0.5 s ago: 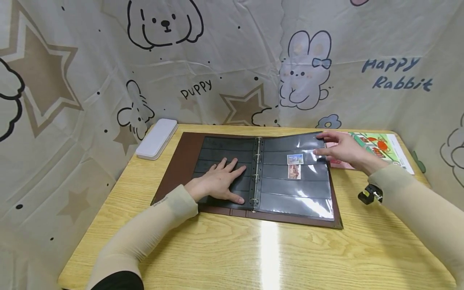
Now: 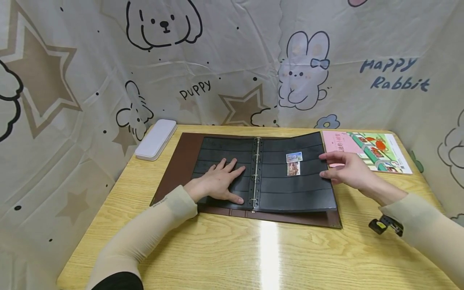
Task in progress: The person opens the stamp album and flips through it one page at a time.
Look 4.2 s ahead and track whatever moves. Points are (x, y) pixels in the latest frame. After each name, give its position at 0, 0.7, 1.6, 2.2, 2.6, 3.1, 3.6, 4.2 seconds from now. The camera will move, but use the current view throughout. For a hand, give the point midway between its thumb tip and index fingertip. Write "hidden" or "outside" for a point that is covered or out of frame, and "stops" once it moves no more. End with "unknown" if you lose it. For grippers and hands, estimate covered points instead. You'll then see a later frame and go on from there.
black stamp album page: (295, 174) (293, 168) (282, 157) (272, 160) (266, 159) (247, 150) (235, 155) (227, 154)
right hand: (316, 165) (313, 153) (285, 129) (266, 125) (256, 130) (263, 142) (295, 188) (296, 192)

